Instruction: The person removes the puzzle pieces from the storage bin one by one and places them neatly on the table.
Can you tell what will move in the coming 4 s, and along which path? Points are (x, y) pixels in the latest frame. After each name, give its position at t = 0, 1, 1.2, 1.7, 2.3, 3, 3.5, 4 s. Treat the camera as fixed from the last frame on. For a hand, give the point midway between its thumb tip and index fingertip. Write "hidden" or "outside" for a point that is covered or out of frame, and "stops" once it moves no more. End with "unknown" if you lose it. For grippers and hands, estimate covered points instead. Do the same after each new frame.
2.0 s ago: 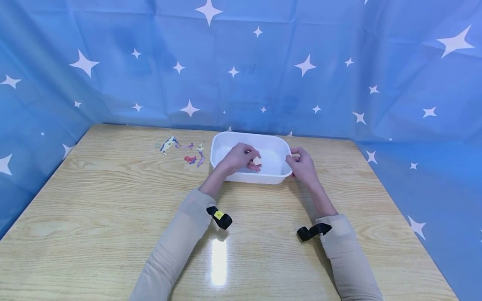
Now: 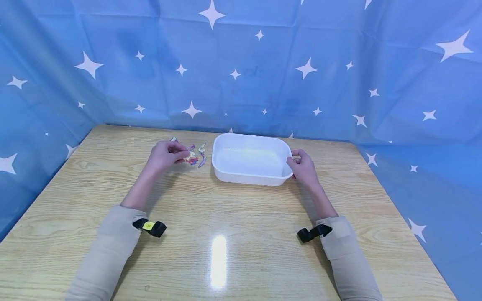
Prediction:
small white patterned puzzle piece: (191, 155) (179, 163) stops
left hand: (193, 153) (180, 162) (179, 160) (194, 147) (237, 153) (263, 166) (275, 175) (279, 175)

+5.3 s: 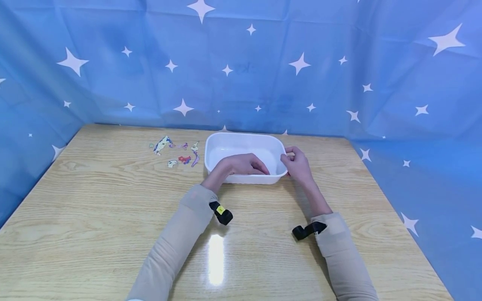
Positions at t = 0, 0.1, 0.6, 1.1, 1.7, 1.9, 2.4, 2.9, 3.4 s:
small pale green puzzle piece: hidden hidden (263, 169) (254, 156) (228, 152) (219, 152) (191, 154) (164, 158) (159, 162)
left hand: (274, 176) (273, 176) (271, 170) (259, 155) (232, 150) (223, 149) (194, 151) (168, 159) (163, 162)

